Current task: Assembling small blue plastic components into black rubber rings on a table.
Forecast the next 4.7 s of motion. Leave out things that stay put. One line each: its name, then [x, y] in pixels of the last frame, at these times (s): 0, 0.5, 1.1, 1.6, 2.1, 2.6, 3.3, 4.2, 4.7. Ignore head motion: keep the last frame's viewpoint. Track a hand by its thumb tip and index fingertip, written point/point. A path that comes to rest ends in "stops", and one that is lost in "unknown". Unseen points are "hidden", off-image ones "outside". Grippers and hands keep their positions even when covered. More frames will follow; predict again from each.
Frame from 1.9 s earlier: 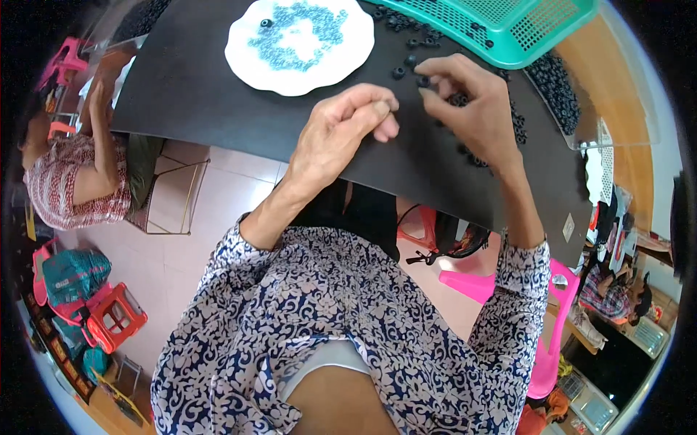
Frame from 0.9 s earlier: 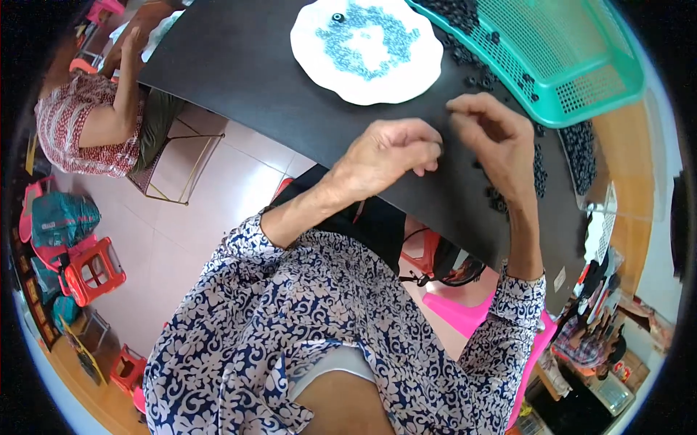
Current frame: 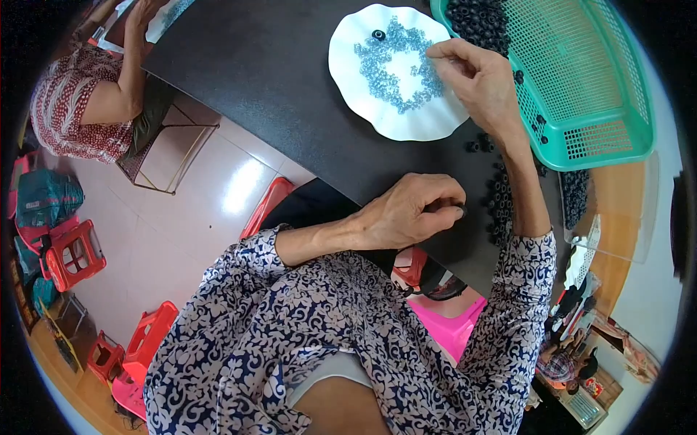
black rubber ring: [461, 210] [464, 215] [465, 214] [461, 216] [463, 214] [467, 175] [478, 178] stops
small blue plastic component: hidden hidden hidden hidden hidden [483, 166] [482, 181] stops
left hand: [457, 215]/[457, 204] [459, 219]/[457, 209] [458, 220]/[457, 209] [455, 222]/[457, 211] [458, 221]/[459, 208] [462, 174]/[467, 176] [476, 178]/[477, 178] stops
right hand: [444, 65]/[436, 54] [454, 60]/[443, 51] [460, 70]/[450, 63] [423, 81]/[416, 65] [416, 71]/[415, 59] [487, 174]/[491, 162] [481, 189]/[488, 180] [484, 192]/[487, 181] [476, 192]/[483, 177]

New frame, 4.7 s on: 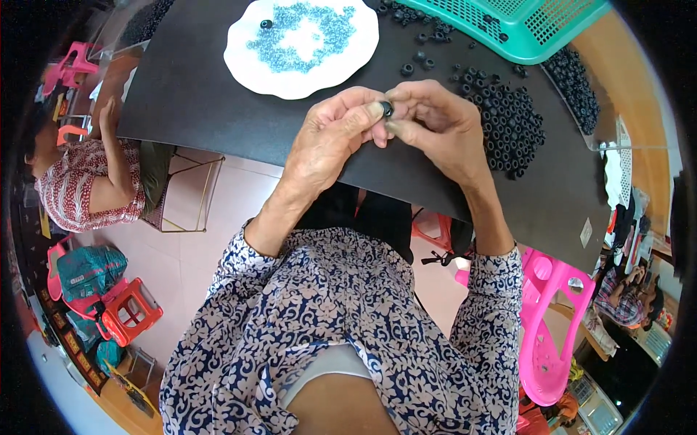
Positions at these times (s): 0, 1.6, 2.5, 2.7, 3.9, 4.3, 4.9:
black rubber ring: [386, 109] [357, 128] [354, 122] [352, 122] [355, 120] [362, 115] [364, 116]
left hand: [373, 106]/[391, 107] [348, 126]/[362, 126] [345, 121]/[359, 120] [342, 121]/[357, 121] [345, 120]/[359, 117] [350, 116]/[364, 112] [357, 119]/[368, 111]
right hand: [396, 122]/[393, 100] [409, 99]/[401, 84] [384, 127]/[375, 105] [379, 126]/[369, 107] [381, 125]/[380, 107] [381, 133]/[380, 118] [382, 133]/[383, 117]

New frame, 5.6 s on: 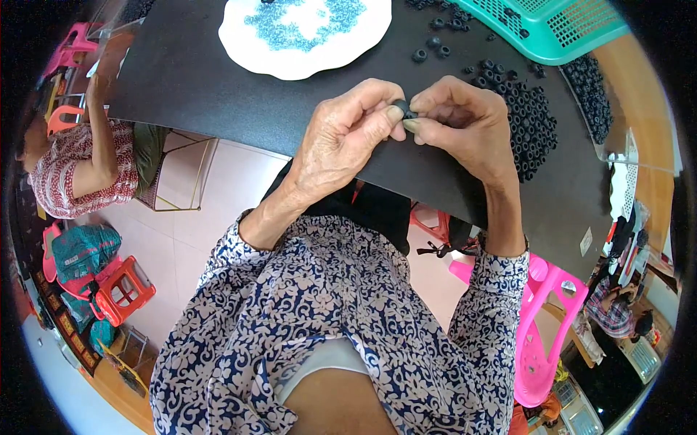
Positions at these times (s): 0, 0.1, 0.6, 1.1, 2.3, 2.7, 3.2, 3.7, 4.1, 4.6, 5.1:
black rubber ring: [400, 108] [401, 108] [400, 108] [400, 113] [405, 125] [403, 105] [428, 115] hidden hidden hidden hidden
small black ring insert: [411, 114] [411, 116] [410, 117] [407, 123] [412, 130] [411, 107] hidden hidden hidden hidden hidden
left hand: [397, 112]/[403, 107] [396, 111]/[405, 109] [394, 109]/[407, 110] [394, 113]/[403, 117] [394, 126]/[410, 124] [400, 105]/[412, 106] [398, 95]/[408, 106] [399, 106]/[408, 107] [394, 114]/[405, 113] stops
right hand: [414, 128]/[417, 112] [415, 129]/[417, 114] [412, 131]/[419, 117] [409, 136]/[418, 122] [409, 140]/[411, 116] [410, 132]/[413, 93] [428, 126]/[432, 114] [592, 85]/[593, 82] [499, 68]/[497, 57] [483, 58]/[481, 51] [487, 66]/[484, 45]

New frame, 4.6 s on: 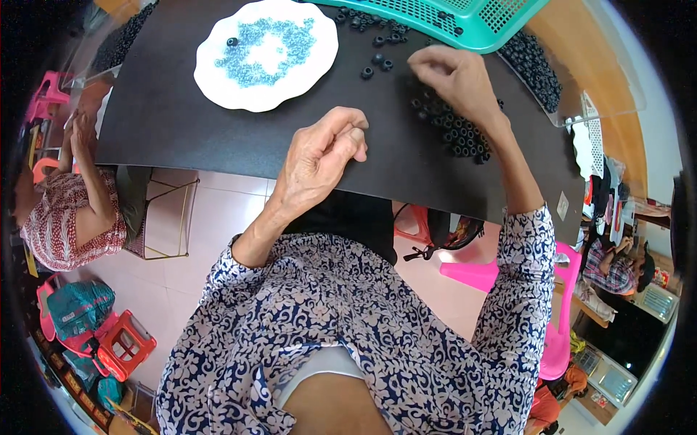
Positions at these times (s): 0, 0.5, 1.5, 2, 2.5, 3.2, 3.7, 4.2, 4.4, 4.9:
black rubber ring: hidden [423, 65] [377, 115] [359, 130] [359, 141] [361, 167] [373, 167] [374, 164] [374, 150] [379, 111]
small blue plastic component: hidden hidden hidden hidden hidden hidden hidden hidden [295, 48] [387, 114]
left hand: [356, 133]/[364, 128] [355, 132]/[364, 127] [367, 113]/[381, 111] [355, 134]/[363, 129] [355, 150]/[361, 141] [358, 178]/[359, 166] [372, 179]/[370, 164] [373, 175]/[373, 163] [370, 158]/[371, 146] [372, 111]/[381, 110]
right hand: [423, 66]/[420, 59] [429, 71]/[423, 52] [391, 130]/[383, 103] [430, 84]/[428, 70] [379, 59]/[373, 47] [257, 47]/[250, 42] [264, 40]/[259, 33] [268, 47]/[256, 38] [306, 51]/[298, 38] [398, 121]/[394, 107]

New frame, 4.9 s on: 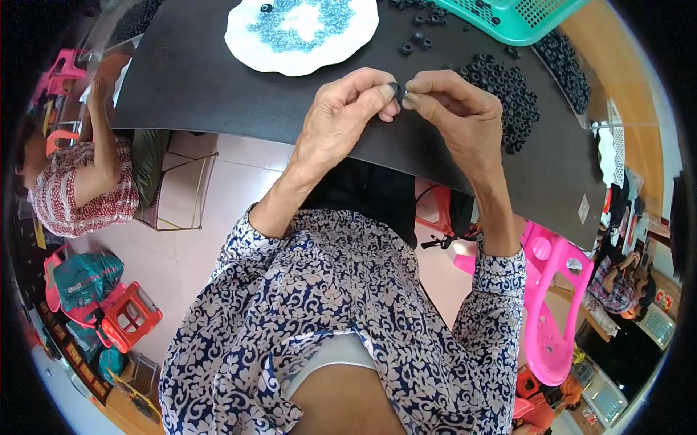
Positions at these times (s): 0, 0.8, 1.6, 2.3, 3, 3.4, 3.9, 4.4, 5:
black rubber ring: [395, 90] [396, 96] [377, 105] [387, 100] [391, 104] [388, 105] [389, 111] [390, 113] [395, 111]
small black ring insert: hidden hidden [416, 60] [407, 109] [408, 101] [405, 108] [400, 117] [398, 119] [407, 116]
left hand: [388, 90]/[398, 90] [390, 94]/[400, 96] [374, 111]/[381, 107] [383, 103]/[391, 102] [387, 105]/[396, 102] [384, 107]/[393, 103] [386, 118]/[390, 110] [386, 119]/[390, 112] [392, 116]/[395, 109]
right hand: [415, 102]/[412, 87] [411, 101]/[408, 84] [427, 68]/[420, 51] [410, 121]/[407, 100] [415, 114]/[409, 94] [414, 119]/[410, 101] [404, 131]/[409, 114] [404, 134]/[407, 119] [411, 128]/[418, 106]

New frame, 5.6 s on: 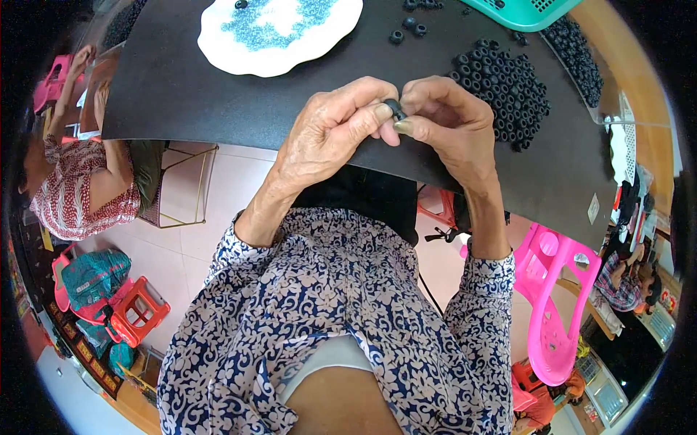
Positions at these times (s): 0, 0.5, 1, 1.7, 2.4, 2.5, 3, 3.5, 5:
black rubber ring: [420, 30] [420, 30] [420, 30] [420, 30] [416, 32] [418, 35] [386, 95] [386, 98] [395, 120]
left hand: [386, 106]/[397, 109] [393, 119]/[401, 114] [391, 113]/[401, 113] [371, 108]/[381, 110] [386, 121]/[394, 119] [386, 121]/[394, 119] [375, 88]/[386, 90] [371, 90]/[391, 96] [393, 125]/[400, 121]
right hand: [404, 129]/[409, 102] [402, 137]/[411, 107] [400, 133]/[406, 100] [546, 59]/[547, 49] [426, 39]/[425, 21] [425, 44]/[425, 24] [403, 105]/[392, 77] [401, 112]/[392, 83] [597, 60]/[603, 59]

